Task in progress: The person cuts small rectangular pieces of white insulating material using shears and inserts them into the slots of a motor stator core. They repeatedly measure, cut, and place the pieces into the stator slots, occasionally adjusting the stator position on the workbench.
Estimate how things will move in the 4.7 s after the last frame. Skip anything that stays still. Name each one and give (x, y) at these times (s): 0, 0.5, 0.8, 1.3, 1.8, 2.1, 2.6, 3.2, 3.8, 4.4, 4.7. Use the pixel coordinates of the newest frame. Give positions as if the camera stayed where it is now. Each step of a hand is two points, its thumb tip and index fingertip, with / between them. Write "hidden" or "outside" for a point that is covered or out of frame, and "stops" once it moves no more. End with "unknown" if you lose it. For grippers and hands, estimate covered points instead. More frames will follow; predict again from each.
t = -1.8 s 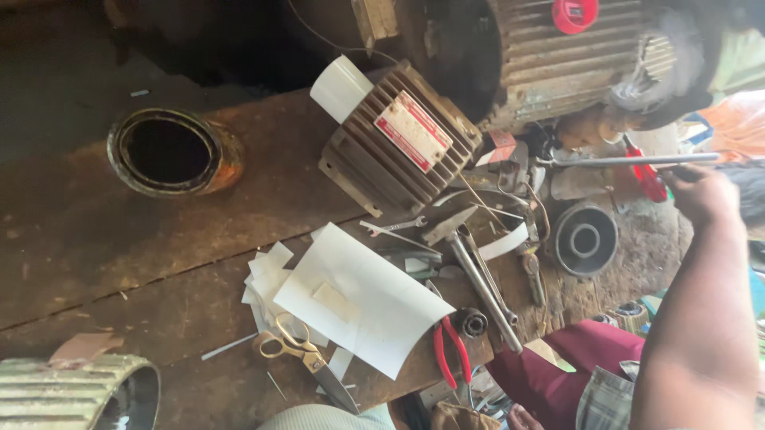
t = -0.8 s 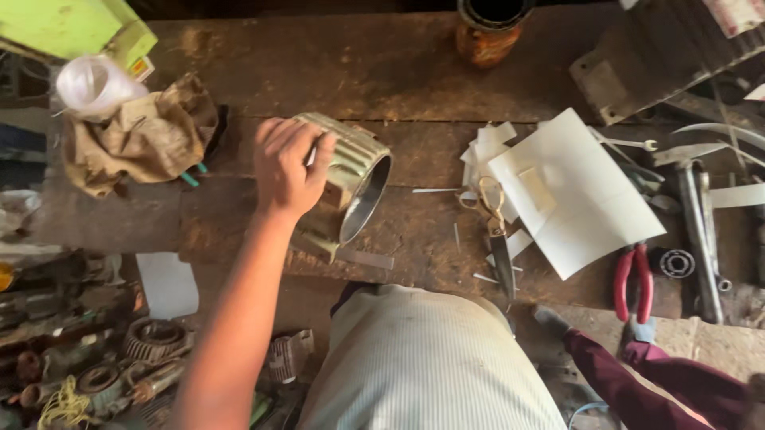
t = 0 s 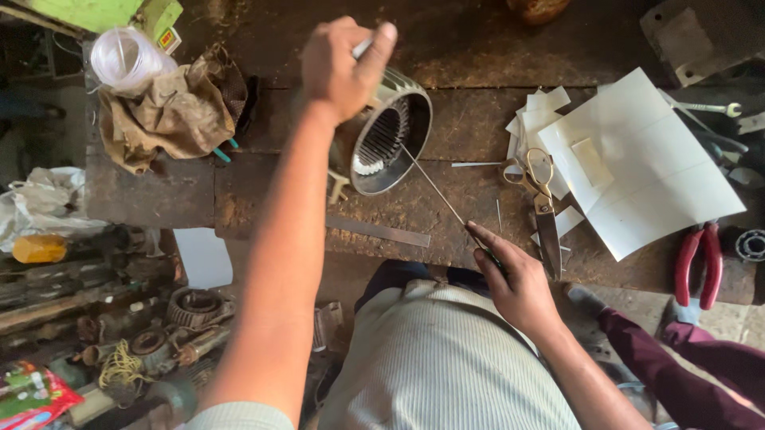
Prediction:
finned metal motor stator housing: (378, 131) (342, 130) (354, 131) (352, 135) (348, 135) (351, 137) (351, 141) (362, 160) (340, 185) stops
long green-handled screwdriver: (452, 210) (416, 215) (420, 213) (421, 207) (402, 181) (402, 188) (407, 192) (484, 130) stops
small white insulation piece: (361, 48) (243, 66) (247, 77) (235, 92) (224, 100) (233, 108) (262, 130) (337, 199) (310, 246) (435, 293) (426, 290)
left hand: (390, 33)/(370, 69) (261, 43)/(274, 79) (261, 51)/(272, 82) (246, 65)/(261, 95) (230, 72)/(248, 102) (240, 84)/(263, 108) (276, 103)/(284, 132) (360, 174)/(350, 177) (305, 247)/(302, 234) (425, 294)/(422, 280) (418, 287)/(418, 277)
right hand: (476, 257)/(472, 222) (437, 259)/(428, 229) (436, 260)/(426, 231) (431, 260)/(416, 220) (400, 216)/(382, 189) (399, 226)/(385, 201) (404, 217)/(395, 197) (489, 175)/(485, 148) (448, 265)/(445, 252) (444, 296)/(448, 277) (435, 304)/(433, 289)

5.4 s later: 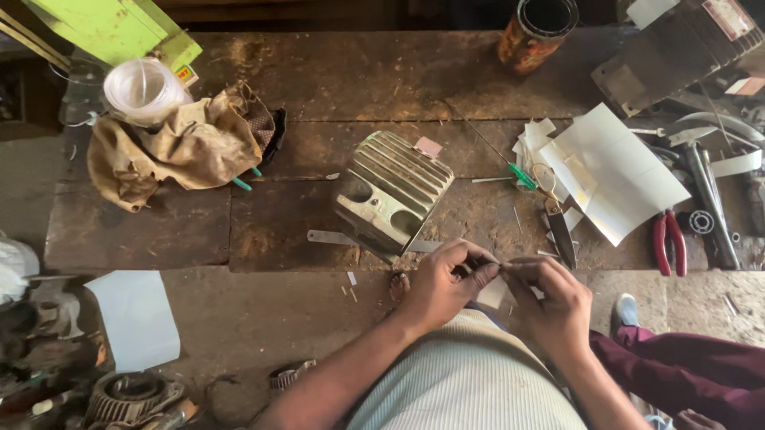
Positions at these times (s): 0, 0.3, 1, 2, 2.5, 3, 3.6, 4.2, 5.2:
brass-handled shears: (553, 210) (553, 210) (553, 210) (553, 210) (553, 206) (527, 222) (529, 242) (530, 252) (540, 238)
small white insulation piece: (494, 287) (487, 280) (483, 287) (558, 277) (511, 237) (480, 210) (478, 210) (499, 218) (487, 208)
left hand: (493, 272)/(491, 263) (480, 283)/(476, 274) (473, 286)/(483, 273) (562, 280)/(554, 272) (514, 211)/(512, 209) (489, 243)/(494, 226) (485, 244)/(488, 225) (500, 246)/(509, 241) (490, 247)/(496, 230)
right hand: (509, 275)/(511, 268) (496, 290)/(492, 282) (502, 289)/(505, 278) (563, 285)/(565, 275) (553, 212)/(568, 190) (519, 227)/(528, 216) (510, 237)/(509, 218) (509, 225)/(501, 231) (519, 230)/(520, 214)

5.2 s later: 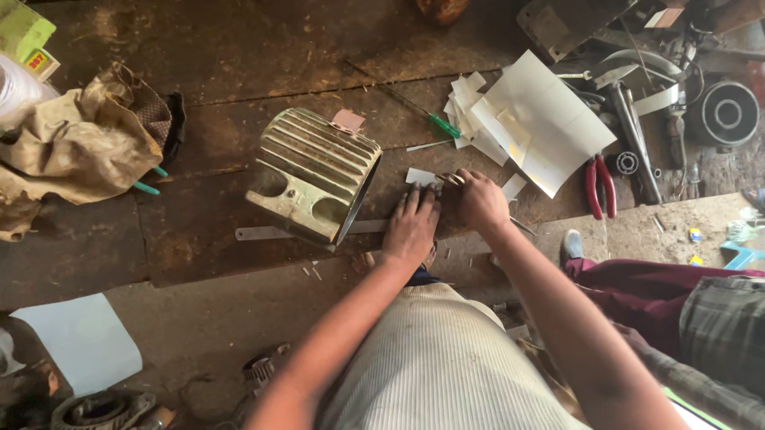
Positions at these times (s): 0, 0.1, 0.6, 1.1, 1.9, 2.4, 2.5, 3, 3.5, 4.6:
brass-handled shears: (480, 201) (480, 203) (455, 183) (455, 174) (484, 166) stops
small white insulation piece: (423, 178) (424, 179) (412, 177) (415, 177) (426, 227) (378, 195) (374, 190) (369, 191) (368, 190) hidden
left hand: (431, 219)/(435, 201) (429, 217)/(435, 200) (430, 216)/(436, 201) (433, 208)/(439, 197) (411, 220)/(410, 209) (356, 263)/(349, 251) (338, 266)/(333, 256) (267, 233)/(262, 227) (236, 196)/(236, 197) (271, 200)/(245, 187)
right hand: (458, 196)/(457, 179) (459, 201)/(454, 184) (423, 175)/(432, 168) (425, 162)/(423, 149) (426, 240)/(426, 214) (372, 200)/(372, 182) (368, 194)/(367, 178) (366, 204)/(369, 178) (369, 200)/(370, 184) (389, 209)/(388, 183)

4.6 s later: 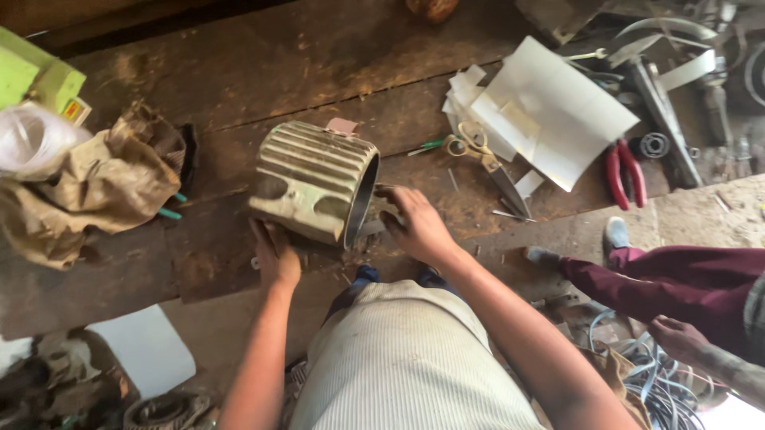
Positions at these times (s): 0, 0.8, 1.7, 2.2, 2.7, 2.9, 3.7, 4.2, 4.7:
finned metal motor stator housing: (316, 184) (320, 163) (304, 156) (302, 184) (308, 179) (307, 178) (304, 186) (310, 151) (312, 152)
long green-handled screwdriver: (432, 145) (432, 145) (432, 145) (432, 145) (432, 145) (437, 144) (460, 140) (404, 187) (387, 178)
small white insulation piece: (527, 184) (527, 184) (531, 175) (530, 163) (510, 164) (519, 172) stops
left hand: (274, 218)/(252, 206) (287, 180)/(273, 183) (246, 142)/(213, 149) (235, 184)/(208, 179) (276, 157)/(240, 128) (275, 157)/(240, 126) (280, 173)/(235, 133) (296, 116)/(257, 78) (295, 116)/(254, 79)
right hand: (385, 218)/(382, 192) (474, 236)/(471, 223) (532, 189)/(544, 169) (548, 172)/(557, 167) (494, 175)/(503, 154) (427, 157)/(424, 144) (467, 171)/(464, 156) (442, 215)/(422, 192) (425, 205)/(397, 182)

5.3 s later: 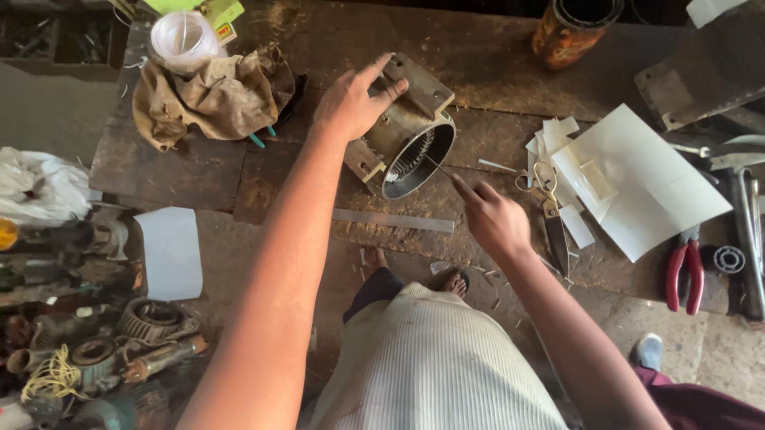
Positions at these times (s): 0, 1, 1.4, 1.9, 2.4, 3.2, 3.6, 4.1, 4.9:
finned metal motor stator housing: (402, 129) (388, 152) (389, 154) (378, 152) stops
long green-handled screwdriver: (447, 173) (528, 254) (606, 194) (611, 204) stops
small white insulation piece: (576, 226) (576, 226) (576, 226) (576, 227) (575, 223) (451, 272) (454, 265) (450, 264) (426, 266)
left hand: (406, 90)/(384, 55) (385, 118)/(366, 74) (386, 122)/(366, 78) (365, 192)/(364, 171) (461, 293)/(461, 281) (458, 257)/(462, 234) (437, 248)/(439, 237) (429, 249)/(436, 242) (426, 257)/(427, 247)
right hand: (470, 202)/(453, 174) (543, 275)/(538, 256) (616, 235)/(628, 217) (575, 243)/(590, 224) (576, 240)/(600, 230) (475, 263)/(478, 248) (446, 264)/(447, 251) (441, 257)/(450, 254) (439, 267)/(447, 260)

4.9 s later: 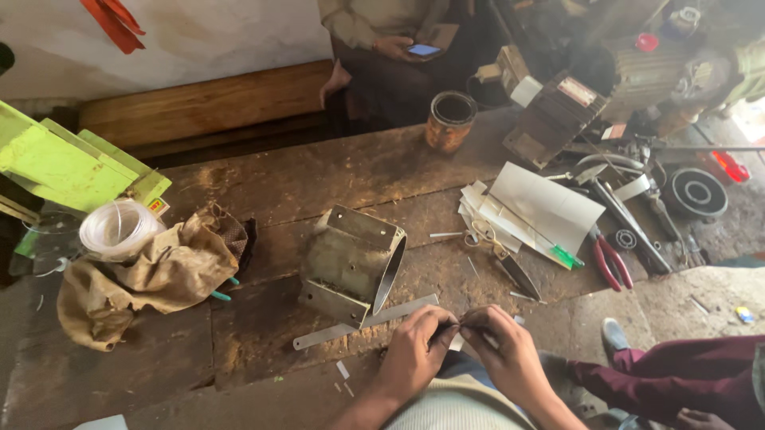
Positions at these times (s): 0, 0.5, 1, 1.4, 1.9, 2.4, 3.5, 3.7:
brass-handled shears: (500, 252) (500, 252) (500, 252) (500, 252) (500, 252) (500, 252) (496, 279) (494, 275)
small white insulation piece: (458, 339) (469, 317) (495, 302) (514, 303) (533, 317) (486, 256) (443, 262) (443, 261)
left hand: (455, 331)/(451, 322) (466, 321)/(463, 296) (480, 309)/(486, 294) (505, 309)/(507, 301) (520, 305)/(516, 305) (481, 258)/(474, 256) (456, 297)/(457, 280) (459, 289)/(459, 278)
right hand: (466, 335)/(469, 327) (482, 319)/(480, 304) (503, 316)/(499, 302) (513, 309)/(516, 302) (533, 310)/(530, 300) (495, 263)/(503, 255) (474, 283)/(467, 265) (474, 266)/(468, 253)

